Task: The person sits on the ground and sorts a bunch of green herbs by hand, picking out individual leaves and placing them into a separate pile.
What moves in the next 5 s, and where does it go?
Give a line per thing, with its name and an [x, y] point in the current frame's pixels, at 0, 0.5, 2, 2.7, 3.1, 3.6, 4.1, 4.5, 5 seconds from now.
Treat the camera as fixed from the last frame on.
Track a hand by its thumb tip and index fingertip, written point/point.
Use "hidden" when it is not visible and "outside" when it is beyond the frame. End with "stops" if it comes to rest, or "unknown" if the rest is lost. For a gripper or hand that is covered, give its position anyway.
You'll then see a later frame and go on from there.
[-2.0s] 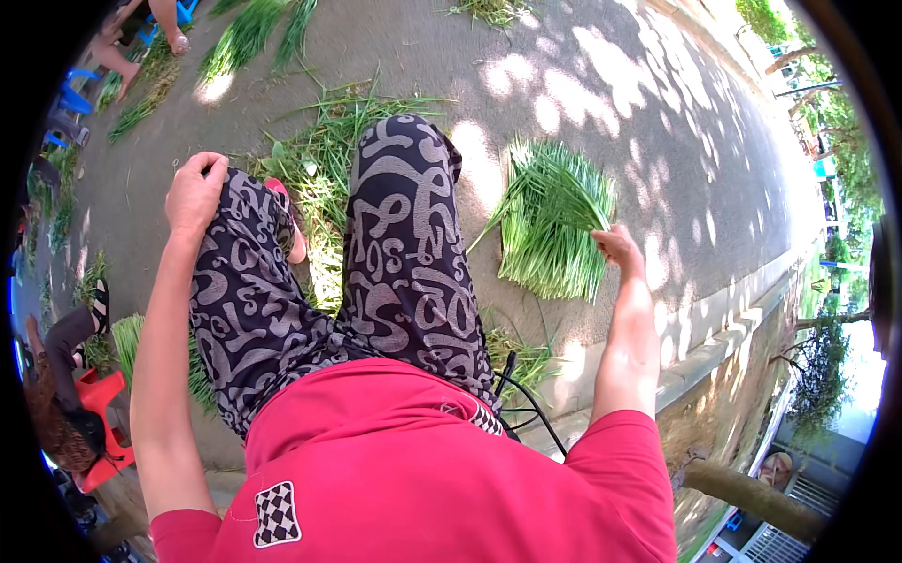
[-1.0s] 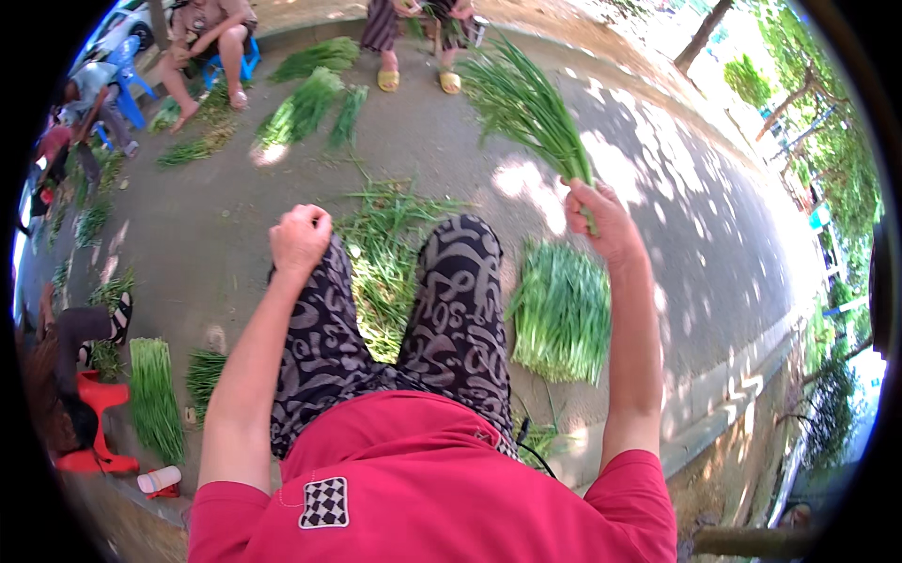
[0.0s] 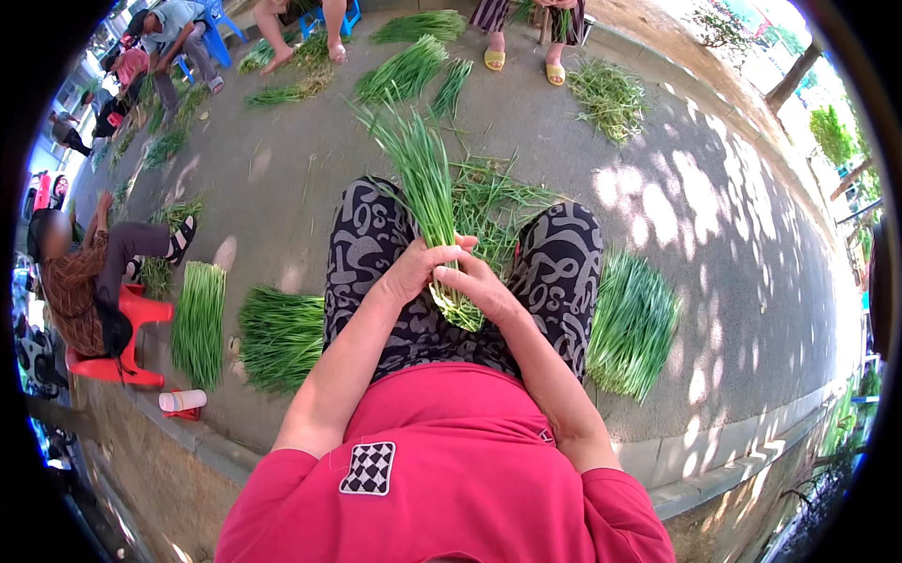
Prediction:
bunch of green chives: [427, 186] [433, 199] [438, 194] [405, 190] [406, 183] [418, 173] [418, 185] [405, 198] [349, 188]
bunch of green chives: hidden hidden hidden hidden hidden hidden hidden [479, 197] [526, 185]
left hand: [454, 248]/[466, 239] [457, 258]/[461, 249] [442, 237]/[454, 242] [433, 229]/[436, 227] [441, 235]/[443, 229] [446, 241]/[446, 227] [444, 237]/[445, 226] [430, 226]/[429, 217] [371, 210]/[377, 192]
right hand: [442, 269]/[436, 262] [457, 256]/[465, 231] [455, 256]/[458, 249] [488, 243]/[489, 233] [479, 249]/[484, 235] [447, 266]/[449, 262] [460, 252]/[463, 252] [502, 234]/[500, 235] [528, 227]/[525, 230]

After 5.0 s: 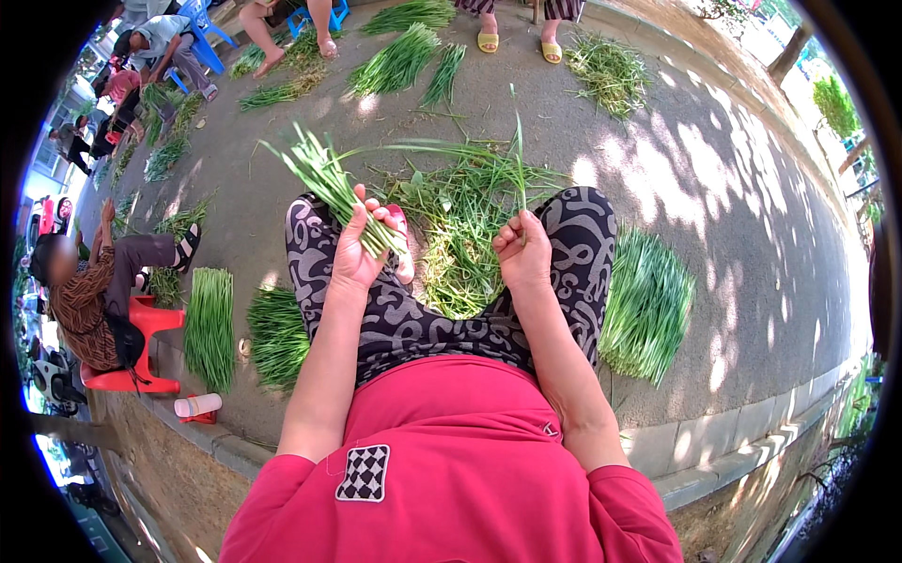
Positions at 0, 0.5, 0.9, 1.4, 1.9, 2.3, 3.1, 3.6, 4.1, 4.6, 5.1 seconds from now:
bunch of green chives: [333, 186] [339, 187] [369, 186] [403, 181] [409, 179] [352, 187] [400, 181] [415, 181] [363, 187] [372, 184] [401, 181]
bunch of green chives: [520, 166] [529, 168] [481, 145] [440, 198] [445, 199] [491, 179] [457, 189] [453, 197] [477, 176] [473, 169] [448, 183]
left hand: [357, 206]/[363, 187] [372, 213]/[376, 194] [403, 221]/[405, 202] [431, 237]/[433, 222] [433, 238]/[435, 219] [388, 211]/[388, 196] [429, 234]/[430, 217] [436, 237]/[437, 219] [401, 215]/[399, 201] [410, 220]/[408, 204] [437, 229]/[436, 212]
right hand: [525, 211]/[523, 214] [530, 209]/[525, 212] [509, 209]/[497, 207] [447, 247]/[450, 244] [446, 249]/[445, 241] [482, 225]/[478, 216] [467, 234]/[460, 234] [450, 244]/[451, 238] [481, 224]/[474, 217] [481, 223]/[471, 217] [443, 242]/[454, 236]

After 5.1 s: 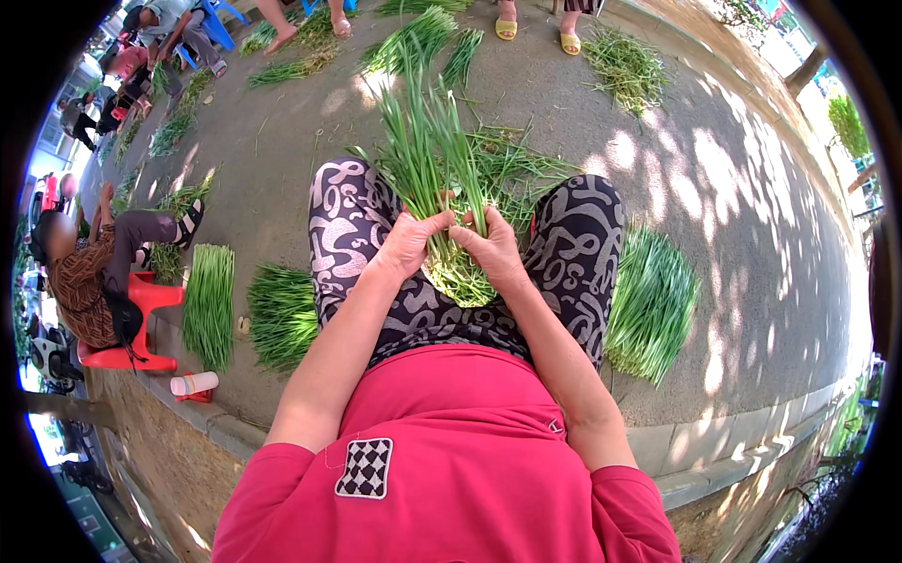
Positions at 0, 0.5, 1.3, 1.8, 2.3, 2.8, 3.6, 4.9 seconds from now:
bunch of green chives: [414, 162] [411, 168] [433, 165] [417, 170] [432, 177] [374, 169] [403, 177] [396, 178]
bunch of green chives: [464, 166] [475, 159] [469, 161] [510, 167] [465, 171] [497, 169] [488, 161] [497, 176]
left hand: [449, 212]/[449, 196] [448, 210]/[446, 196] [459, 224]/[461, 213] [449, 216]/[449, 203] [458, 226]/[460, 219] [398, 185]/[411, 186] [434, 201]/[438, 190] [428, 203]/[428, 192]
right hand: [455, 227]/[466, 221] [484, 214]/[481, 216] [467, 220]/[458, 219] [490, 208]/[489, 214] [462, 222]/[454, 216] [492, 211]/[492, 215] [488, 205]/[483, 208] [482, 217]/[481, 207]

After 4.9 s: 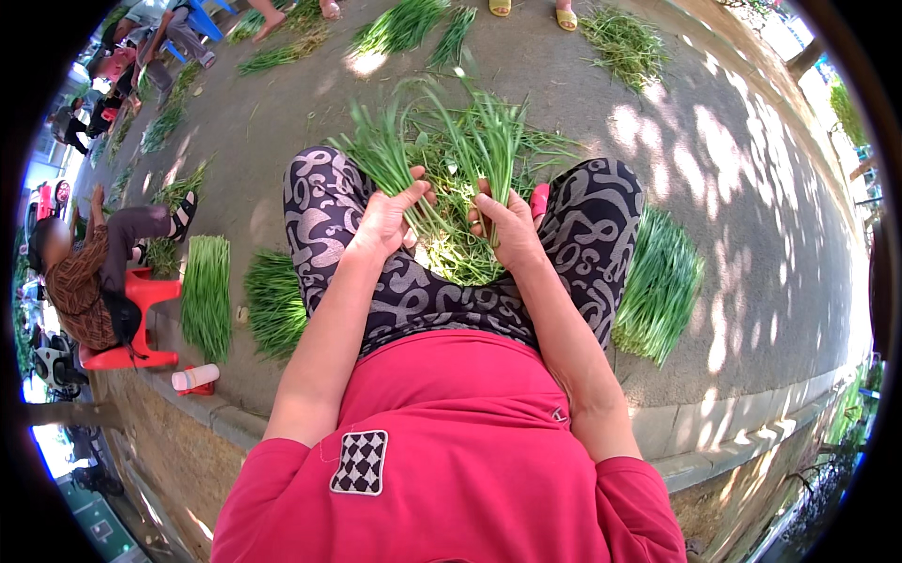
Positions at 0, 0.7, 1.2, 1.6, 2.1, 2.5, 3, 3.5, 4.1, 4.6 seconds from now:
bunch of green chives: [388, 158] [391, 153] [404, 162] [405, 163] stops
bunch of green chives: [495, 152] [492, 142] [447, 144] [443, 145] [490, 153] [460, 153] [489, 150] [483, 153] [505, 150] [460, 153]
left hand: [422, 183]/[422, 171] [418, 179]/[417, 175] [436, 187]/[430, 182] [434, 184]/[433, 181] [435, 183]/[438, 173] [442, 193]/[445, 178] [432, 185]/[436, 172] [438, 193]/[444, 183] [438, 192]/[442, 180] [445, 196]/[448, 185]
right hand: [480, 196]/[478, 185] [477, 195]/[475, 184] [451, 216]/[448, 199] [452, 210]/[448, 204] [459, 204]/[467, 200] [449, 218]/[453, 205] [487, 186]/[474, 187] [461, 202]/[466, 199] [486, 188]/[485, 183] [451, 210]/[451, 198]

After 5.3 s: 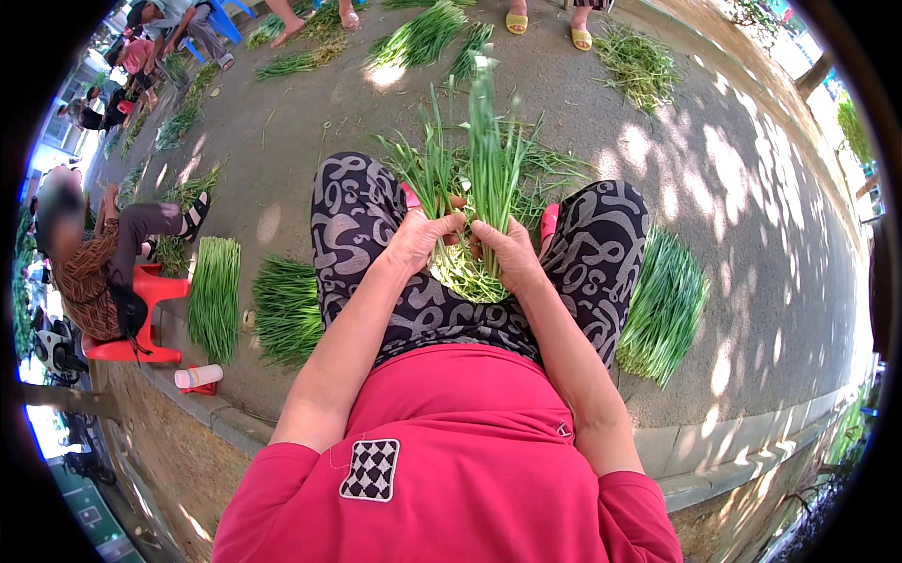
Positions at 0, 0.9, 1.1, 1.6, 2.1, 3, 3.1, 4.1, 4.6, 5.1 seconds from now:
bunch of green chives: [431, 176] [435, 179] [426, 177] [403, 172] [406, 176] [432, 180] [433, 178] [434, 179] [407, 174] [415, 176]
bunch of green chives: [492, 169] [480, 175] [483, 178] [482, 178] [473, 173] [516, 168] [517, 167] [507, 177] [503, 172] [518, 167]
left hand: [463, 215]/[463, 203] [466, 215]/[464, 217] [448, 197]/[455, 204] [432, 190]/[437, 196] [436, 194]/[438, 204] [458, 204]/[465, 205] [460, 205]/[467, 204] [459, 214]/[462, 204] [431, 188]/[438, 190] [440, 195]/[449, 186]
right hand: [477, 223]/[476, 217] [472, 232]/[466, 214] [475, 229]/[470, 215] [478, 225]/[476, 219] [479, 222]/[475, 227] [506, 207]/[497, 202] [501, 208]/[497, 204] [482, 219]/[482, 215] [489, 213]/[488, 215] [496, 207]/[493, 203]

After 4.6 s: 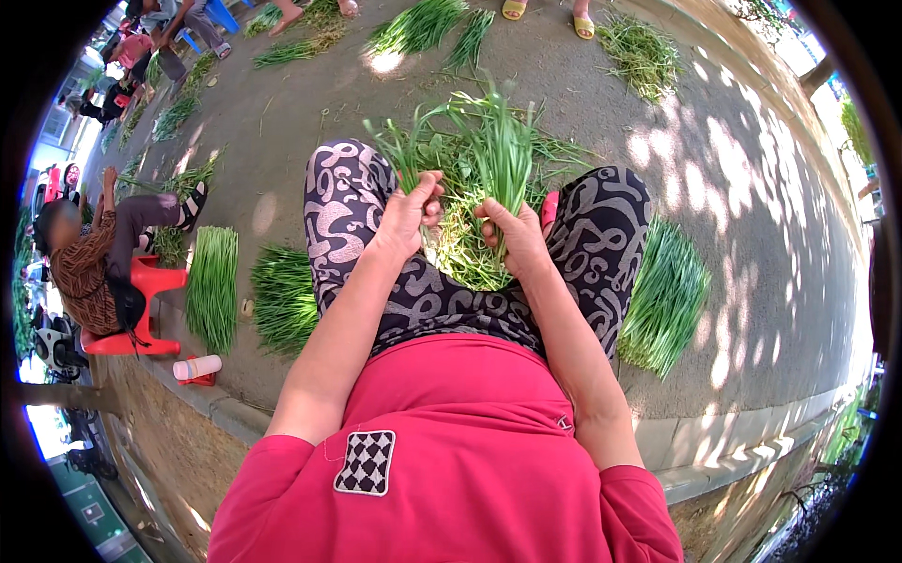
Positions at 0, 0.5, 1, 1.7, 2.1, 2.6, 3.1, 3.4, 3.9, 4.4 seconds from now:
bunch of green chives: [406, 159] [414, 161] [427, 171] [429, 175] [427, 168] [411, 173] [414, 170] [425, 174] [432, 169] hidden
bunch of green chives: [505, 158] [520, 153] [492, 164] [479, 165] [491, 166] [495, 164] [478, 168] [472, 175] [502, 162] [473, 160]
left hand: [431, 174]/[438, 175] [440, 181]/[448, 172] [452, 192]/[453, 187] [463, 203]/[467, 189] [457, 197]/[462, 182] [444, 189]/[446, 178] [453, 196]/[454, 186] [461, 206]/[461, 192] [440, 176]/[462, 178] [467, 185]/[488, 190]
right hand: [490, 200]/[489, 202] [498, 194]/[494, 190] [472, 215]/[475, 203] [465, 231]/[464, 206] [473, 220]/[474, 199] [475, 218]/[481, 205] [472, 223]/[471, 205] [463, 229]/[460, 213] [477, 211]/[476, 197] [460, 223]/[461, 208]

